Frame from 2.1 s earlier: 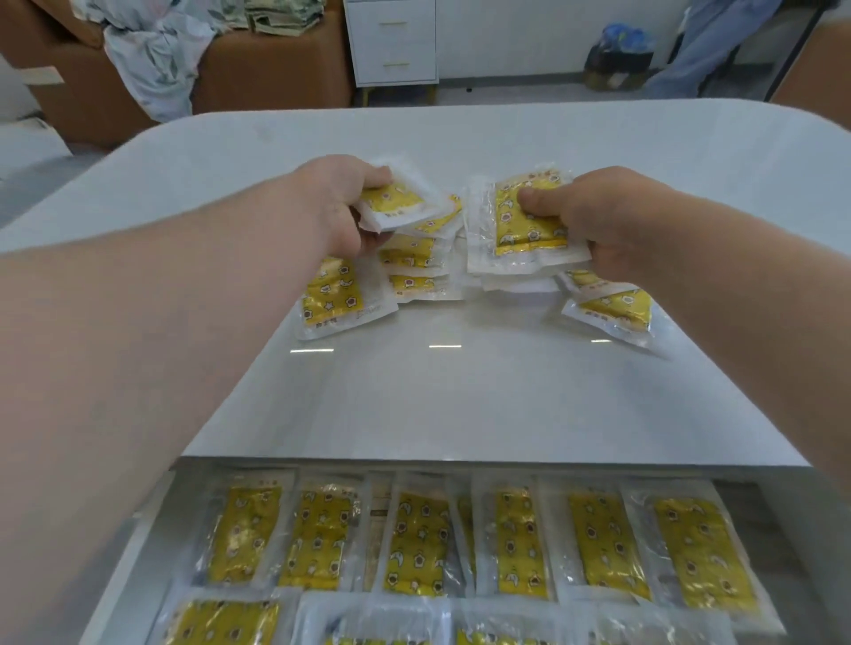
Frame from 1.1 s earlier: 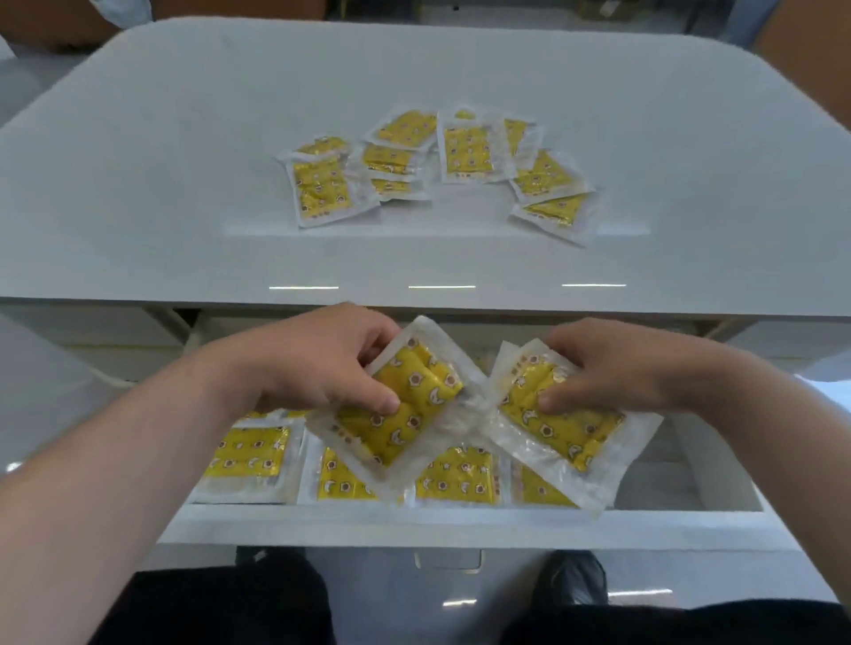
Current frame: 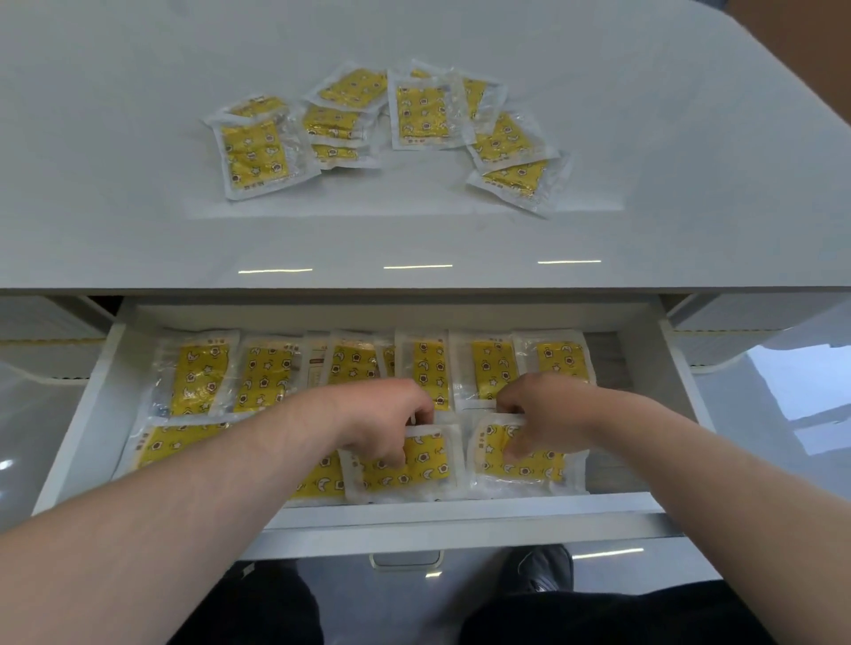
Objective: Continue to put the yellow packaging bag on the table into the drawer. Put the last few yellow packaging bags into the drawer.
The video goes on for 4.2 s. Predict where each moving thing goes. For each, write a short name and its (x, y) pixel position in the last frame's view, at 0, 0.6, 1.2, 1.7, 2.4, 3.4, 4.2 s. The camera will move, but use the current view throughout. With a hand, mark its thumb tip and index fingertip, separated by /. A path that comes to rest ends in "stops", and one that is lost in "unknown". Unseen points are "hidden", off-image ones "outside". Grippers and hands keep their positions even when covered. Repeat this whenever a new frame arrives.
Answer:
left hand: (403, 461)/(428, 435) (421, 431)/(418, 426) (426, 426)/(433, 410) (431, 462)/(451, 399) (421, 460)/(458, 391) (445, 393)/(445, 332) (241, 116)/(239, 117)
right hand: (502, 459)/(509, 433) (515, 421)/(493, 411) (512, 436)/(491, 402) (514, 452)/(486, 405) (520, 448)/(474, 399) (476, 386)/(467, 354) (386, 178)/(380, 169)

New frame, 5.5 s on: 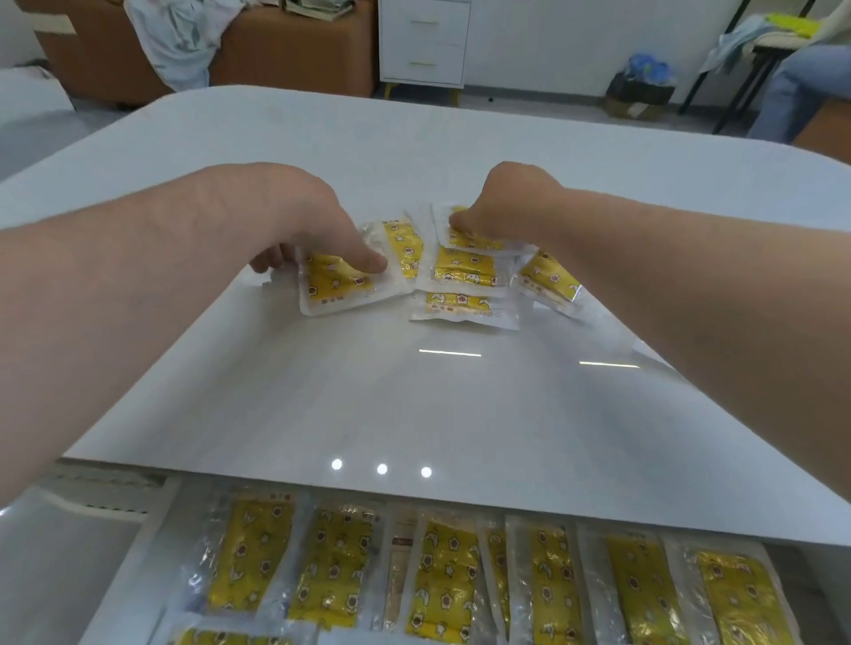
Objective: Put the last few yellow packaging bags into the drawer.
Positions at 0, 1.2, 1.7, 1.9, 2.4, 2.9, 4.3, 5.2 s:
bunch of yellow packaging bags: (346, 270) (365, 254) (340, 250) (334, 246) (331, 253) (309, 253) (197, 569) (224, 561)
bunch of yellow packaging bags: (476, 233) (480, 273) (497, 265) (528, 219) (458, 277) (429, 267) (550, 555) (433, 603)
left hand: (387, 271)/(311, 249) (405, 242)/(362, 208) (367, 261)/(333, 235) (363, 256)/(321, 226) (353, 250)/(327, 238) (316, 255)/(301, 235) (160, 608)/(204, 559) (197, 569)/(184, 504)
right hand: (454, 215)/(495, 217) (449, 304)/(481, 267) (482, 294)/(485, 254) (489, 206)/(513, 204) (413, 270)/(457, 261) (415, 253)/(451, 253) (566, 576)/(557, 539) (438, 627)/(441, 604)

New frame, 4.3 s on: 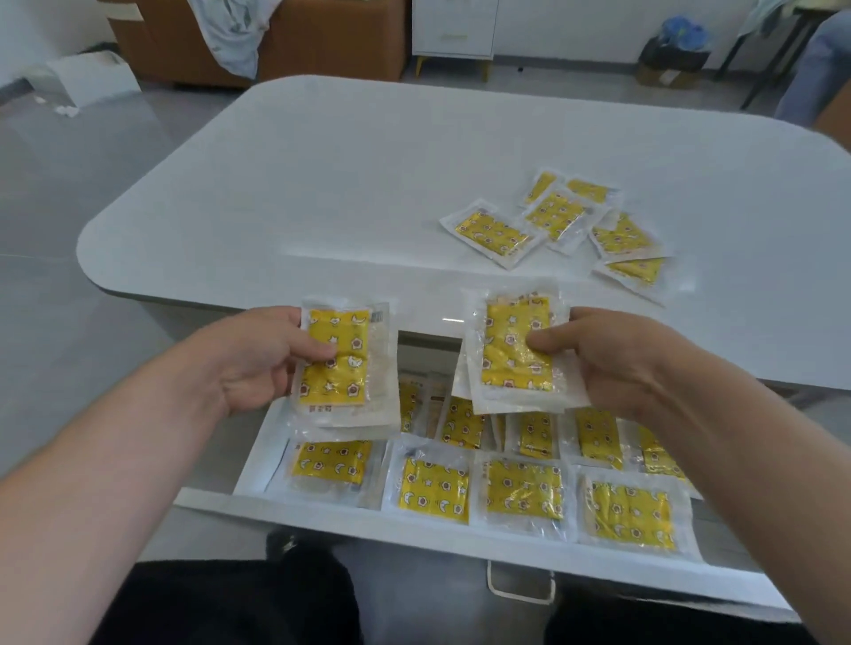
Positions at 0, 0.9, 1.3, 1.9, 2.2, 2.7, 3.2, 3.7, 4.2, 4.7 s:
bunch of yellow packaging bags: (338, 362) (327, 398) (336, 390) (349, 395) stops
bunch of yellow packaging bags: (517, 344) (456, 419) (431, 411) (393, 400) stops
left hand: (333, 360)/(351, 342) (320, 388)/(305, 361) (326, 375)/(329, 360) (334, 390)/(351, 370) (336, 415)/(349, 385) (335, 432)/(359, 375) (341, 413)/(357, 371) (336, 402)/(356, 369) (336, 397)/(349, 378) (335, 397)/(351, 375)
right hand: (523, 350)/(520, 335) (460, 428)/(461, 421) unknown

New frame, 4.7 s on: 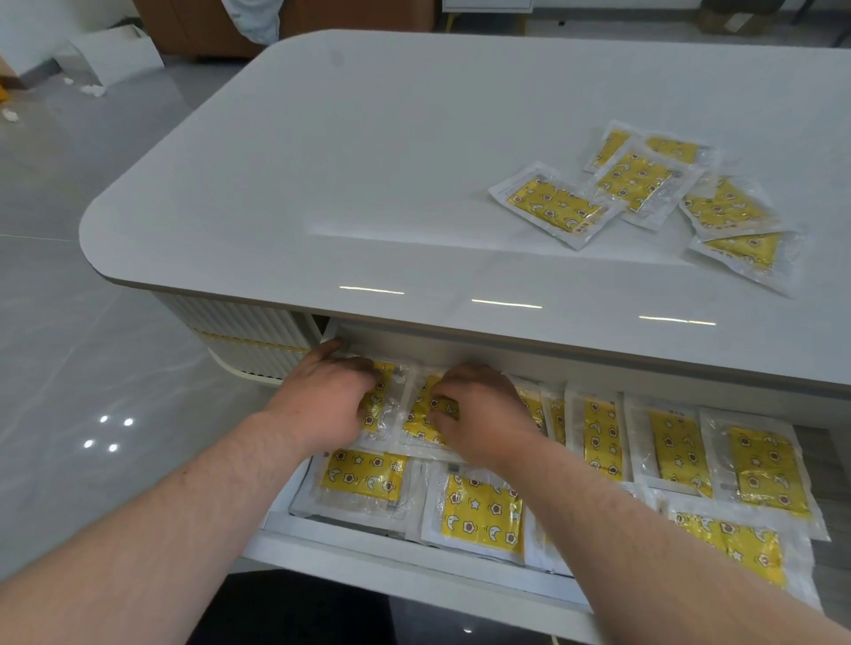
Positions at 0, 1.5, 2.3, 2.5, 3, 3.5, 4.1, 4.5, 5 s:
bunch of yellow packaging bags: (556, 205) (574, 209) (543, 206) (589, 173) (649, 175) (636, 190) (582, 218) (554, 344) (482, 427)
bunch of yellow packaging bags: (729, 210) (731, 210) (738, 231) (744, 220) (787, 250) (785, 247) (768, 253) (770, 333) (715, 437)
left hand: (367, 400)/(384, 374) (570, 215)/(584, 173) (573, 224)/(548, 189) (608, 176)/(584, 167) (652, 180)/(632, 168) (660, 189)/(612, 165) (574, 213)/(579, 207) (563, 341)/(530, 329) (480, 421)/(479, 404)
right hand: (429, 408)/(427, 388) (745, 232)/(736, 205) (714, 219)/(791, 228) (720, 225)/(783, 221) (776, 249)/(836, 249) (749, 261)/(817, 265) (752, 255)/(779, 247) (788, 329)/(796, 324) (743, 447)/(719, 418)

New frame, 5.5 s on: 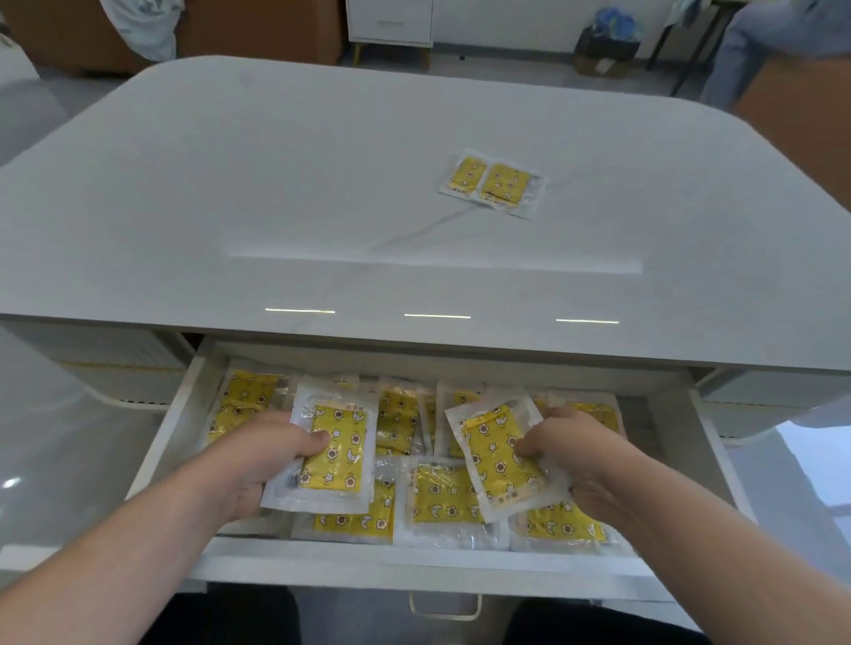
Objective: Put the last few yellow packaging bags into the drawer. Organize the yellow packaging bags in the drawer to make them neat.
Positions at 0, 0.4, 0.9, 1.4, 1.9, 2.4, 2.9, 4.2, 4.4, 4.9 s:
bunch of yellow packaging bags: (332, 448) (362, 433) (391, 427) (403, 425) (402, 418) (405, 420) (403, 418) stops
bunch of yellow packaging bags: (503, 452) (486, 435) (460, 427) (452, 424) (453, 421) (451, 422) (450, 423) (455, 414) stops
left hand: (340, 443)/(318, 430) (358, 421)/(338, 411) (381, 414)/(362, 401) (373, 408)/(374, 387) (403, 462)/(417, 408) (411, 442)/(424, 396) (412, 442)/(419, 400) (413, 393)/(422, 375) (448, 304)/(458, 295) (474, 169)/(479, 147)
right hand: (511, 457)/(516, 430) (504, 451)/(510, 435) (481, 434)/(494, 397) (492, 429)/(496, 397) (452, 462)/(447, 425) (452, 439)/(445, 412) (455, 443)/(447, 416) (463, 418)/(449, 395) (499, 342)/(482, 331) (518, 179)/(505, 165)

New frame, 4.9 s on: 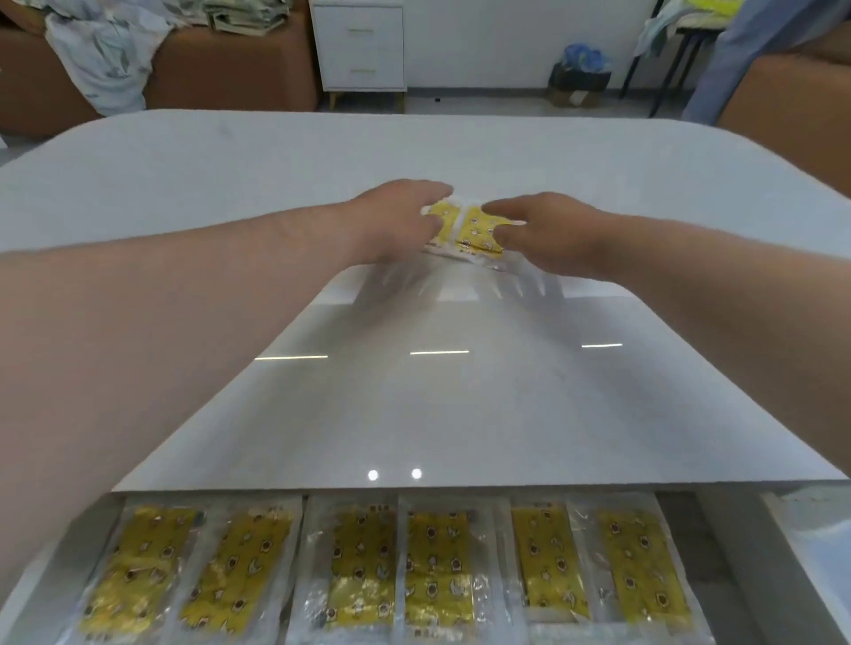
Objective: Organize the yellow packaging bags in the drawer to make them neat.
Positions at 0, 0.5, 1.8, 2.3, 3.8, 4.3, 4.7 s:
yellow packaging bag: (443, 222) (432, 246) outside (534, 586) (558, 566) stops
yellow packaging bag: (484, 231) (519, 253) (679, 625) (676, 590) (624, 561) stops
left hand: (441, 217)/(447, 189) (439, 217)/(405, 233) outside (509, 584)/(498, 594) (568, 598)/(563, 537) (570, 583)/(567, 531) (569, 582)/(570, 523)
right hand: (499, 226)/(482, 209) (510, 241)/(539, 254) outside/(681, 618) (698, 616)/(697, 610) (634, 583)/(607, 518) (637, 563)/(614, 513) (638, 573)/(612, 521)

